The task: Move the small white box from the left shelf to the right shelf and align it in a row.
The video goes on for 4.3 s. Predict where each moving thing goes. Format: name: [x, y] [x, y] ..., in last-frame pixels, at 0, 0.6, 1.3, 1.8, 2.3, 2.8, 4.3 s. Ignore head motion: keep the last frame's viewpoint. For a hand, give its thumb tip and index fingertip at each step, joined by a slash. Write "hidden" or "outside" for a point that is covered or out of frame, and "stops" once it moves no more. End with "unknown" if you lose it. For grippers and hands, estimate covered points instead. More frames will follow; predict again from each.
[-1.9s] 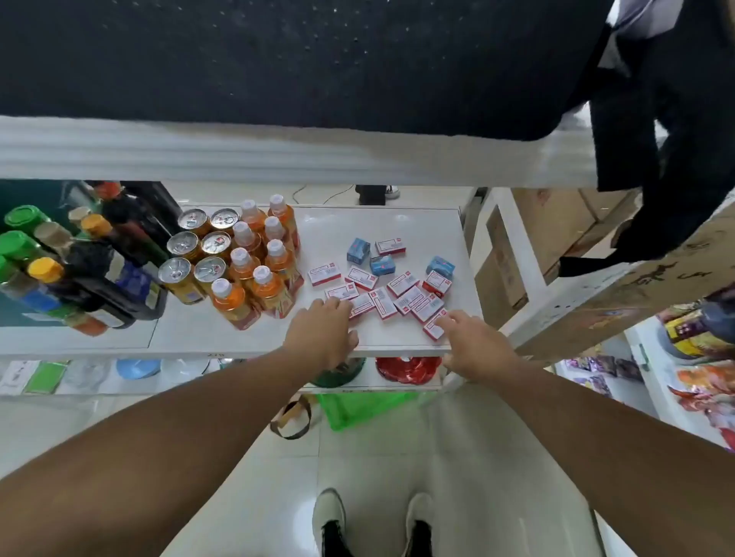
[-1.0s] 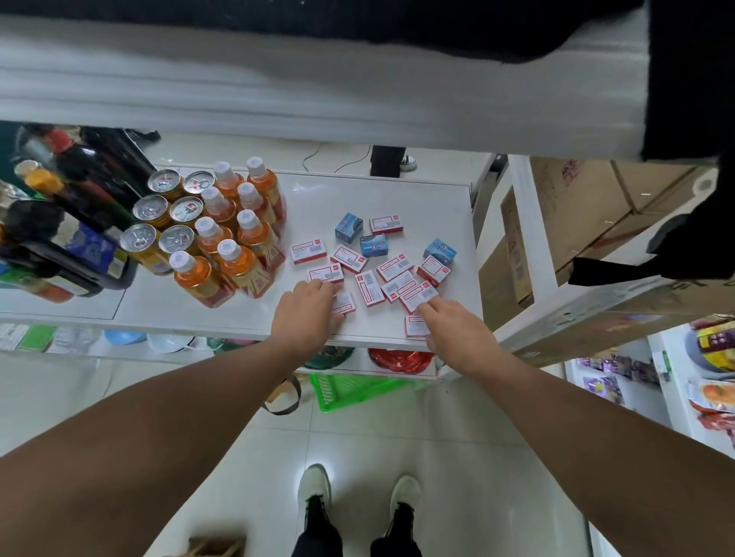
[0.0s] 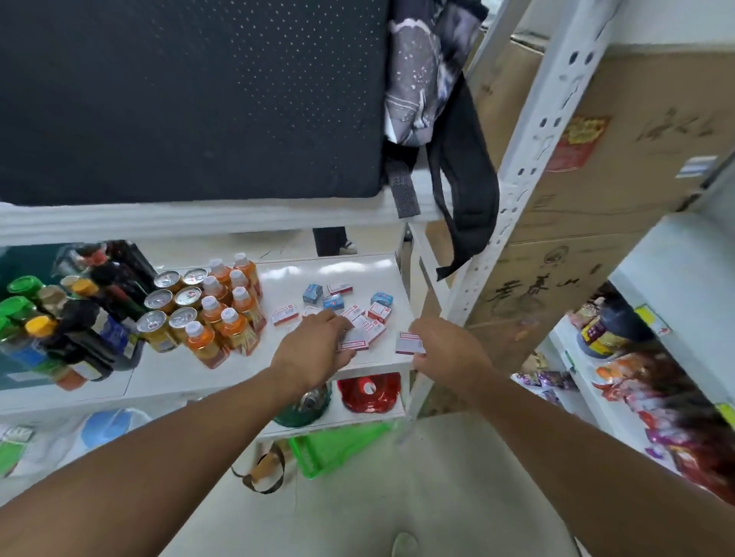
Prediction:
small white and red box: [354, 339] [437, 411] outside outside outside outside outside
small white and red box: [409, 343] [525, 445] outside outside outside outside outside
left hand: [357, 349]/[352, 321] [441, 430]/[441, 402] outside outside outside outside outside
right hand: [414, 353]/[412, 335] [528, 465]/[532, 444] outside outside outside outside outside

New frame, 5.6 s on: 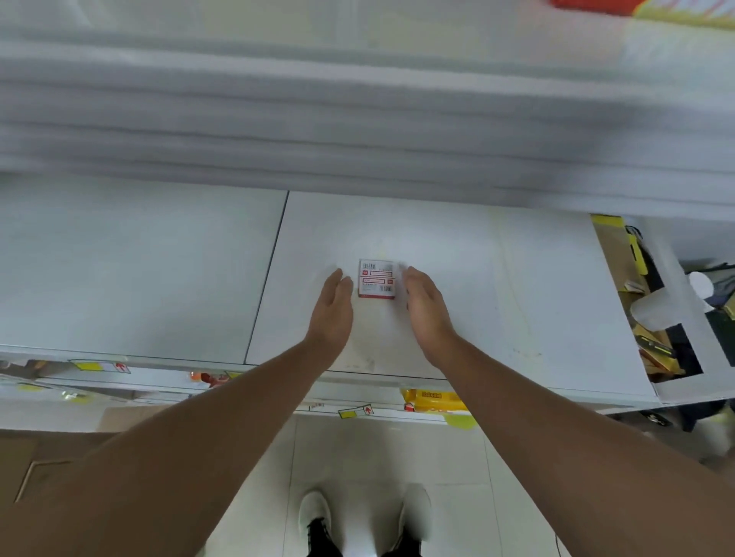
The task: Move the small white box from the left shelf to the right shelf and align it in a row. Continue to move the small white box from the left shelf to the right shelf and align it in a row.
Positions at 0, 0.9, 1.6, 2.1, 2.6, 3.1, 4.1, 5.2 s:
left hand: [348, 281]/[345, 272] [299, 400]/[280, 348] outside outside unknown
right hand: [410, 272]/[396, 277] [377, 399]/[382, 343] outside outside unknown

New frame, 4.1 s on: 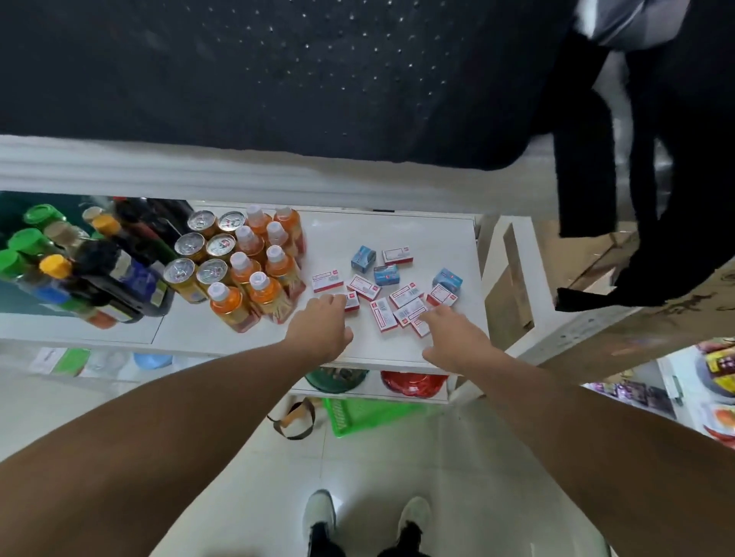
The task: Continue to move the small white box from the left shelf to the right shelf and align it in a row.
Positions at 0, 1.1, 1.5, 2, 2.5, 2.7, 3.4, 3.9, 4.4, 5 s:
small white and red box: [347, 301] [354, 323] [373, 323] [435, 410] outside outside outside outside outside outside
small white and red box: [423, 324] [421, 339] [439, 357] [503, 474] outside outside outside outside outside outside
left hand: [350, 327]/[342, 302] [354, 333]/[348, 311] [367, 336]/[364, 311] [427, 431]/[434, 395] outside outside outside outside outside outside
right hand: [425, 348]/[421, 312] [429, 348]/[425, 323] [445, 374]/[446, 347] [501, 513]/[510, 491] outside outside outside outside outside outside

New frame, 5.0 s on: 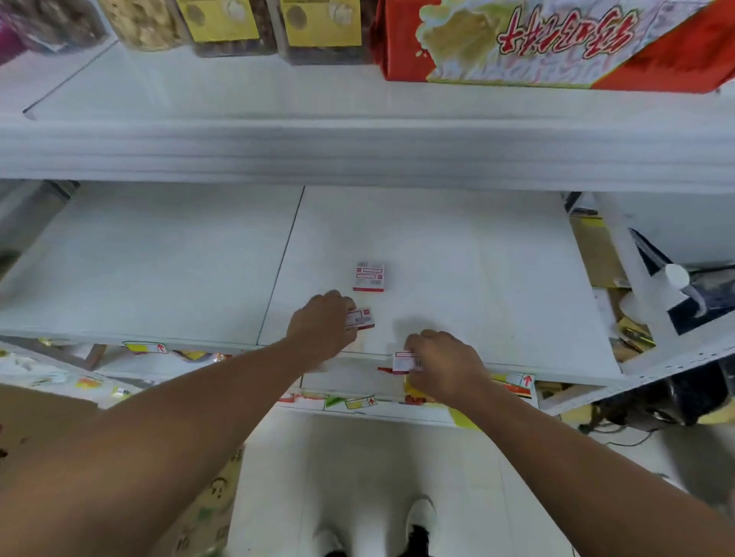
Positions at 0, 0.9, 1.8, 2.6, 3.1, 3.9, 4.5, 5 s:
small white and red box: [359, 318] [363, 300] [363, 300] [370, 276] [369, 279] [369, 279] [369, 279] hidden
small white and red box: [404, 362] [373, 329] [370, 325] [371, 292] [368, 294] [368, 294] [368, 294] hidden
left hand: [355, 325]/[352, 306] [324, 326]/[331, 315] [352, 307]/[353, 293] [347, 269]/[362, 267] [310, 321]/[305, 305] [178, 470]/[176, 450] outside outside
right hand: [417, 371]/[412, 357] [369, 335]/[370, 309] [377, 311]/[375, 295] [384, 271]/[378, 268] [380, 316]/[388, 300] [268, 468]/[281, 409] outside outside

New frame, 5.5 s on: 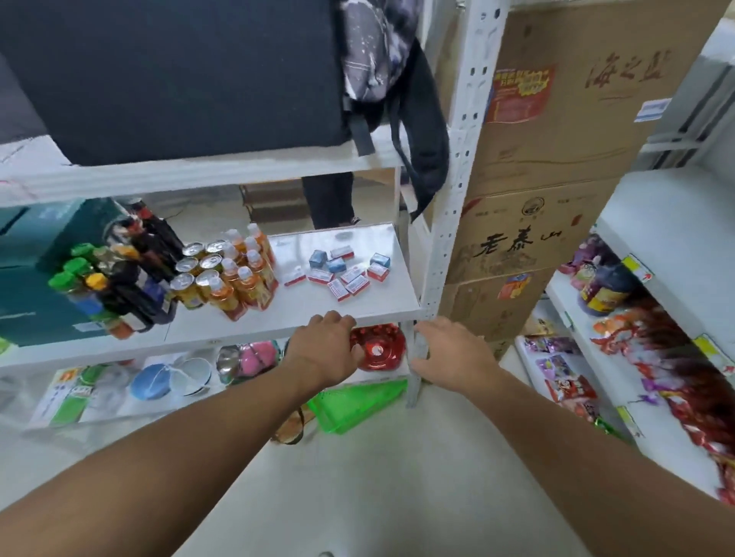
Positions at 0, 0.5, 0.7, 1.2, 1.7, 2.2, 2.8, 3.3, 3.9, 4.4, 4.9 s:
small white and red box: [338, 289] [338, 289] [338, 289] [338, 289] [340, 296] [323, 303] [320, 289] [331, 303] [429, 333] [625, 420] outside
small white and red box: [357, 284] [357, 284] [357, 284] [357, 284] [353, 289] [364, 301] [374, 288] [390, 318] [495, 382] [725, 517] outside
left hand: [363, 343]/[352, 320] [289, 333]/[287, 314] [298, 320]/[297, 301] [320, 298]/[326, 279] [326, 294]/[338, 283] [318, 303]/[315, 299] [316, 293]/[313, 283] [325, 309]/[326, 293] [422, 344]/[422, 327] [608, 428]/[614, 410] outside
right hand: [410, 360]/[415, 328] [337, 349]/[348, 331] [341, 330]/[350, 308] [359, 297]/[360, 280] [361, 295]/[350, 282] [360, 302]/[363, 291] [373, 288]/[371, 276] [384, 324]/[387, 312] [488, 388]/[496, 371] outside outside

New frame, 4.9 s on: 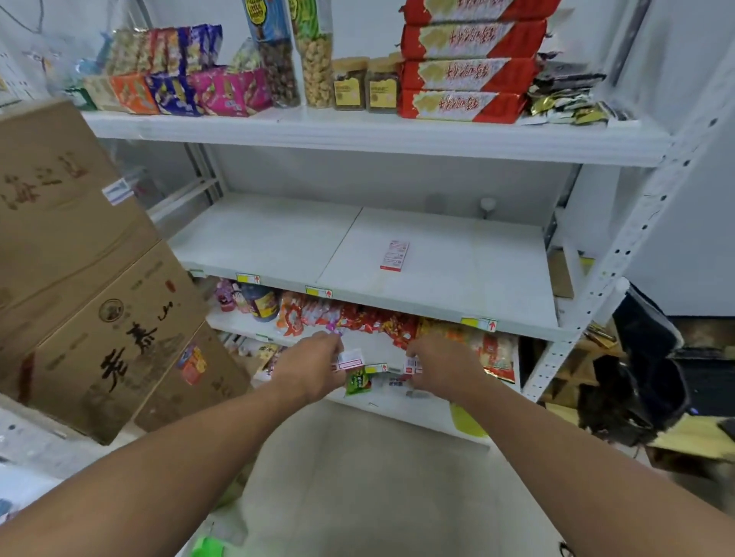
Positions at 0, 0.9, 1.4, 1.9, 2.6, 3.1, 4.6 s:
small white and red box: [349, 359] [341, 272] [380, 249] [382, 241] [371, 222] stops
small white and red box: [412, 365] [398, 306] [413, 291] [407, 292] [377, 282] [380, 274] [387, 246]
left hand: [347, 371]/[340, 353] [352, 299]/[353, 290] [375, 285]/[375, 275] [385, 275]/[387, 265] [348, 285]/[354, 282] [367, 273]/[370, 268] [358, 254]/[359, 247]
right hand: [413, 373]/[412, 353] [402, 313]/[403, 305] [415, 297]/[415, 290] [413, 297]/[411, 293] [379, 287]/[379, 276] [391, 270]/[390, 263] [406, 244]/[408, 252]

